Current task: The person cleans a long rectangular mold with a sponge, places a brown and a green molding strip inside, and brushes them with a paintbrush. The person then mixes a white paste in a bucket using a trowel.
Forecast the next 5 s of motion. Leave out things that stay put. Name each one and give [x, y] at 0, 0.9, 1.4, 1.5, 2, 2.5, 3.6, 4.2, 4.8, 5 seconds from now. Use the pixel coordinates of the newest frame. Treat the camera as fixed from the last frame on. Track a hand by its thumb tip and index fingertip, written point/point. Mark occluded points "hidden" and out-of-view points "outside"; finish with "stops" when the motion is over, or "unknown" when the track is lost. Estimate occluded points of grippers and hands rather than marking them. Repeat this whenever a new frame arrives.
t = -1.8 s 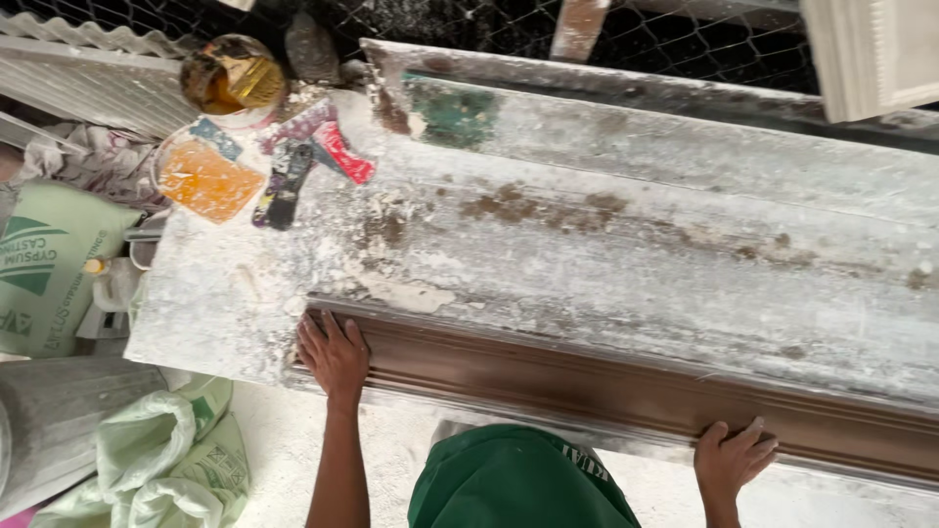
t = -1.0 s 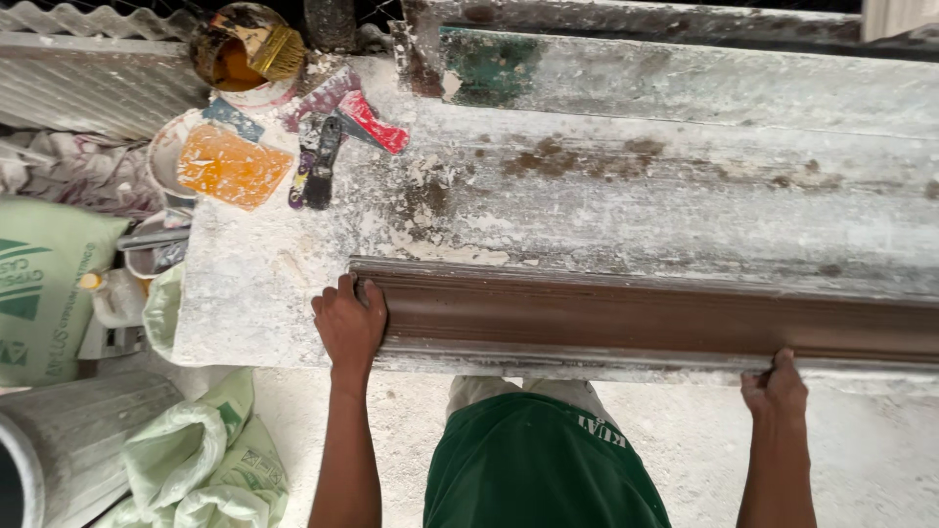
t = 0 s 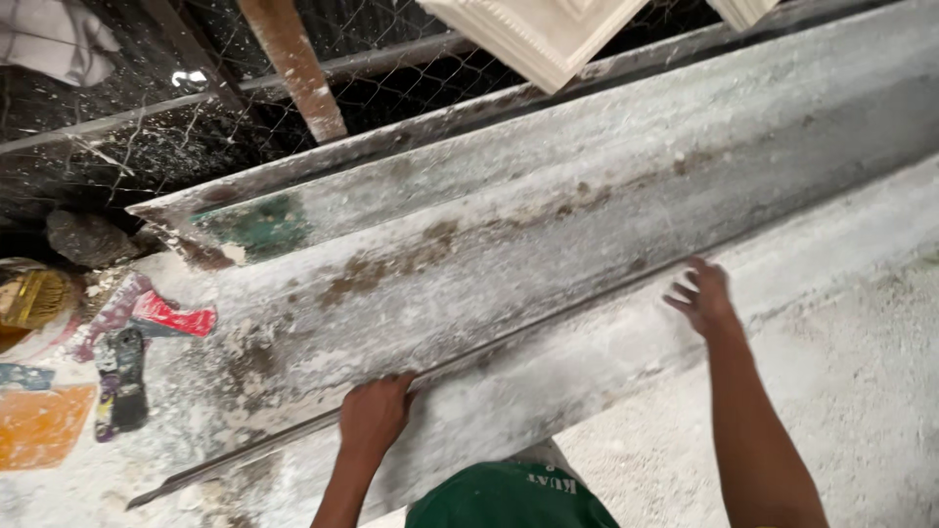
long brown molding mold: [558, 315] [445, 198] [440, 161] [435, 158] [102, 311] stops
orange plastic scraper: [40, 425] [40, 425] [40, 425] [40, 425] [40, 425] [40, 425] [40, 425] [50, 401] [37, 474] outside
black putty knife: [129, 378] [129, 378] [129, 378] [129, 378] [129, 378] [73, 368] [261, 512] [304, 523] outside outside
left hand: [411, 397]/[407, 383] [372, 239]/[367, 233] [381, 213]/[366, 197] [381, 207]/[364, 191] [345, 215]/[316, 183] [151, 365]/[112, 371] [293, 491]/[297, 460] [64, 390]/[75, 391] [97, 461]/[106, 458] outside

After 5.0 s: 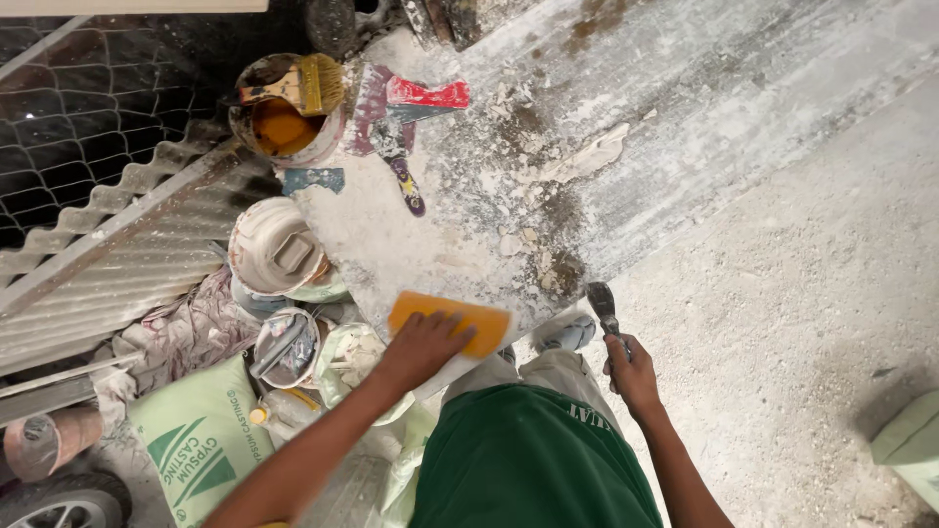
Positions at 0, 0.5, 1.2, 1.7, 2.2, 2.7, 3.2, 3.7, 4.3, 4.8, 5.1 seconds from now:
orange plastic scraper: [449, 321] [567, 274] [547, 262] [606, 201] [471, 225] [529, 209] [554, 199] [543, 119] [524, 89] [464, 331] [516, 256]
black putty knife: [606, 318] [650, 306] [685, 298] [729, 292] [724, 261] [740, 127] [726, 104] [774, 155] [634, 165] [461, 193] [479, 167]
left hand: [444, 345]/[463, 328] [575, 293]/[581, 281] [541, 293]/[546, 279] [614, 218]/[629, 207] [462, 224]/[448, 207] [500, 227]/[480, 211] [536, 209]/[515, 195] [529, 137]/[510, 118] [515, 95]/[482, 75] [450, 343]/[432, 335] [503, 271]/[485, 258]
right hand: [610, 337]/[605, 344] [649, 329]/[642, 333] [685, 328]/[672, 329] [725, 324]/[713, 326] [722, 291]/[710, 296] [740, 165]/[732, 175] [731, 143]/[721, 154] [776, 197]/[768, 206] [645, 204]/[646, 201] [494, 233]/[479, 218] [648, 168]/[635, 169]

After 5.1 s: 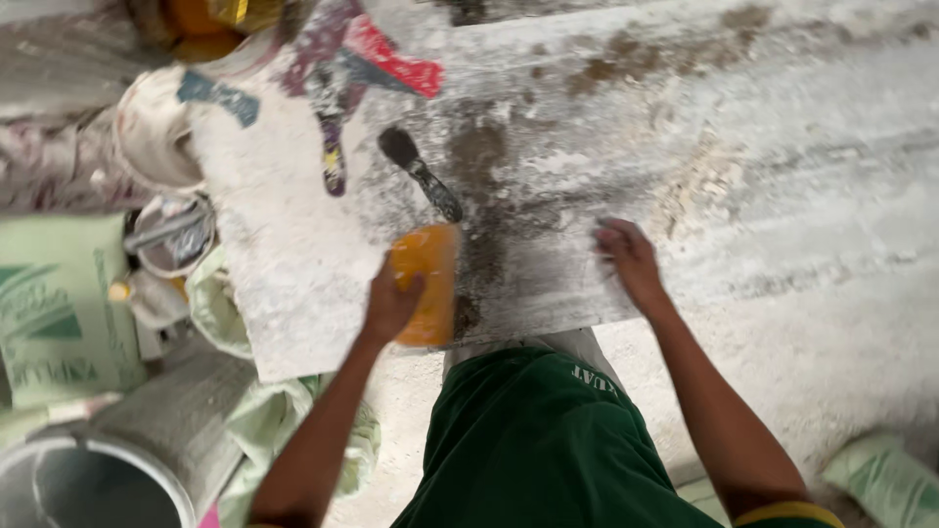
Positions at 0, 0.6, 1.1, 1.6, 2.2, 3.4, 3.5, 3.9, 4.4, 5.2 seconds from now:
orange plastic scraper: [425, 285] [549, 308] [744, 191] [737, 180] [516, 117] [797, 74] [687, 161] outside [693, 247] [891, 209]
left hand: [421, 272]/[411, 249] [545, 333]/[565, 332] [744, 198]/[744, 176] [758, 155]/[731, 143] [538, 92]/[510, 93] [792, 75]/[780, 76] [698, 147]/[689, 147] outside [697, 245]/[686, 230] [918, 205]/[921, 207]
right hand: [611, 232]/[601, 224] [682, 429]/[682, 415] [841, 362]/[834, 346] [825, 271]/[816, 261] [875, 278]/[864, 270] outside outside outside outside outside

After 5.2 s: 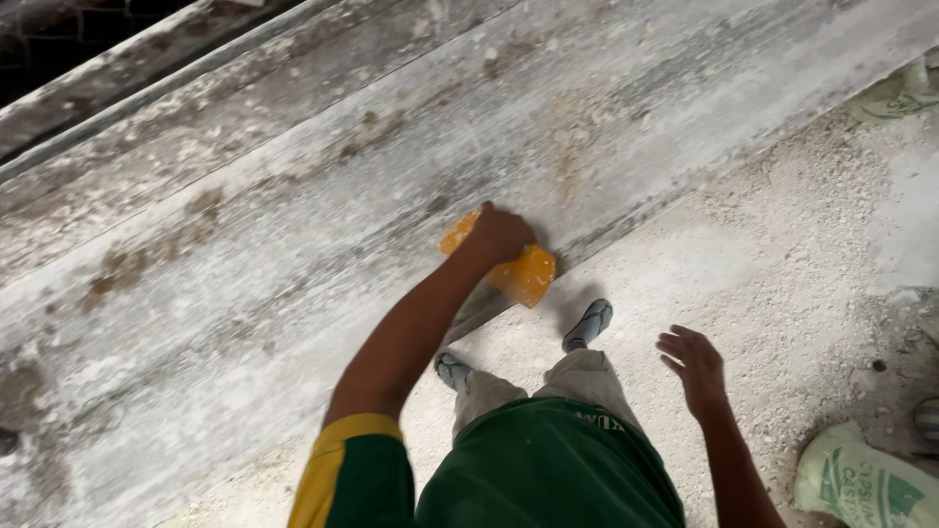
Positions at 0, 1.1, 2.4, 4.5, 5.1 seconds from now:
orange plastic scraper: [502, 261] [521, 151] [607, 78] [678, 167] [755, 152]
left hand: [516, 251]/[529, 249] [519, 157]/[496, 135] [601, 57]/[574, 59] [693, 167]/[670, 151] [743, 141]/[750, 147]
right hand: [688, 334]/[673, 327] [663, 143]/[661, 130] [708, 88]/[700, 82] [818, 109]/[817, 89] [884, 165]/[867, 171]

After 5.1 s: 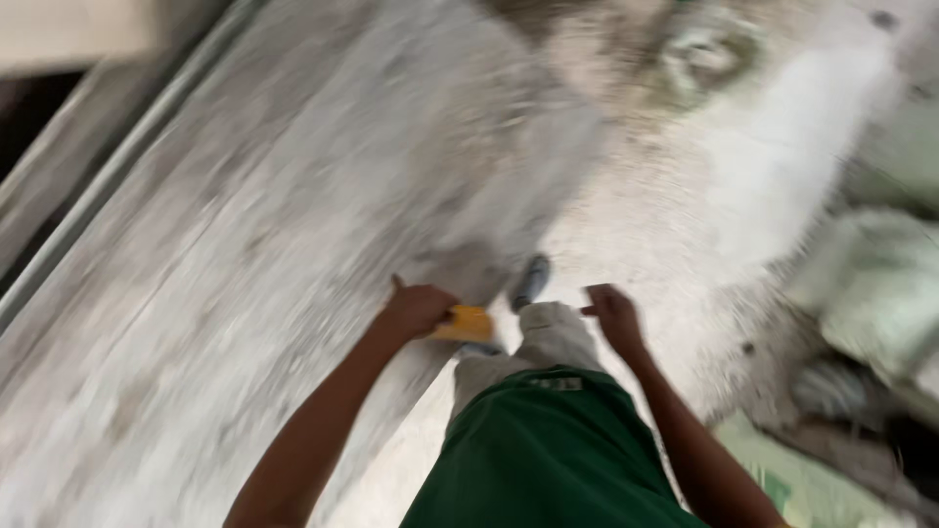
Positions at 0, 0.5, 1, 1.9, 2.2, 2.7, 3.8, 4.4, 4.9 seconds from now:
orange plastic scraper: [458, 323] [599, 128] [541, 229] [336, 380] [460, 176] [433, 218] [356, 168] [492, 1] [410, 166]
left hand: [438, 320]/[454, 315] [583, 124]/[584, 123] [532, 219]/[539, 216] [324, 383]/[319, 378] [450, 161]/[444, 170] [409, 219]/[406, 213] [339, 151]/[329, 152] outside [393, 151]/[402, 159]
right hand: [591, 286]/[585, 286] [594, 265]/[586, 259] [625, 240]/[619, 233] [612, 176]/[609, 166] [552, 108]/[568, 75] [557, 71]/[559, 55] [537, 73]/[543, 61] [540, 103]/[543, 92] [529, 95]/[533, 77]

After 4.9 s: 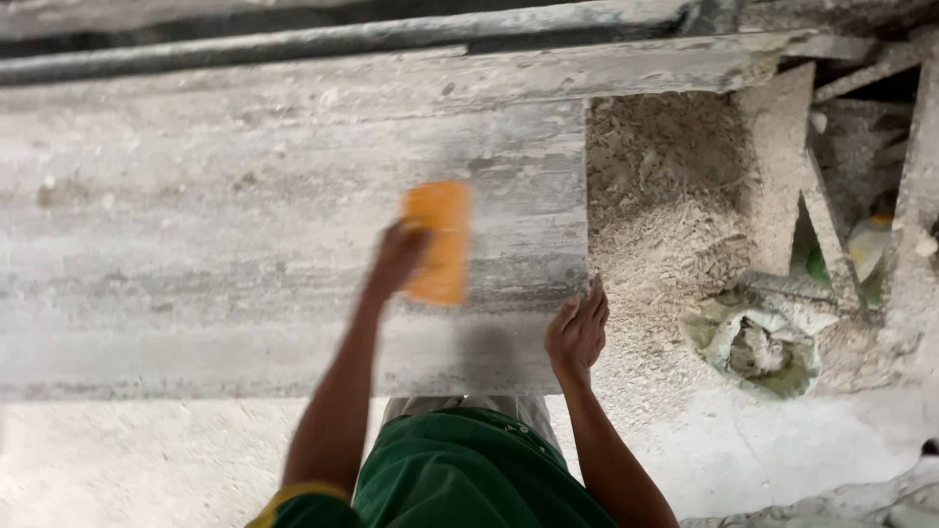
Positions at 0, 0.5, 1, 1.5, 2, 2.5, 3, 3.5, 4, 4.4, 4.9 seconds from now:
orange plastic scraper: [437, 242] [432, 306] outside [44, 507] outside outside outside outside outside stops
left hand: [436, 220]/[440, 229] [440, 278]/[440, 257] outside/[149, 523] [87, 495]/[101, 480] outside outside outside outside outside outside outside
right hand: [575, 288]/[602, 269] [589, 288]/[610, 260] [252, 349]/[282, 353] [92, 371]/[100, 358] outside outside outside outside outside outside outside

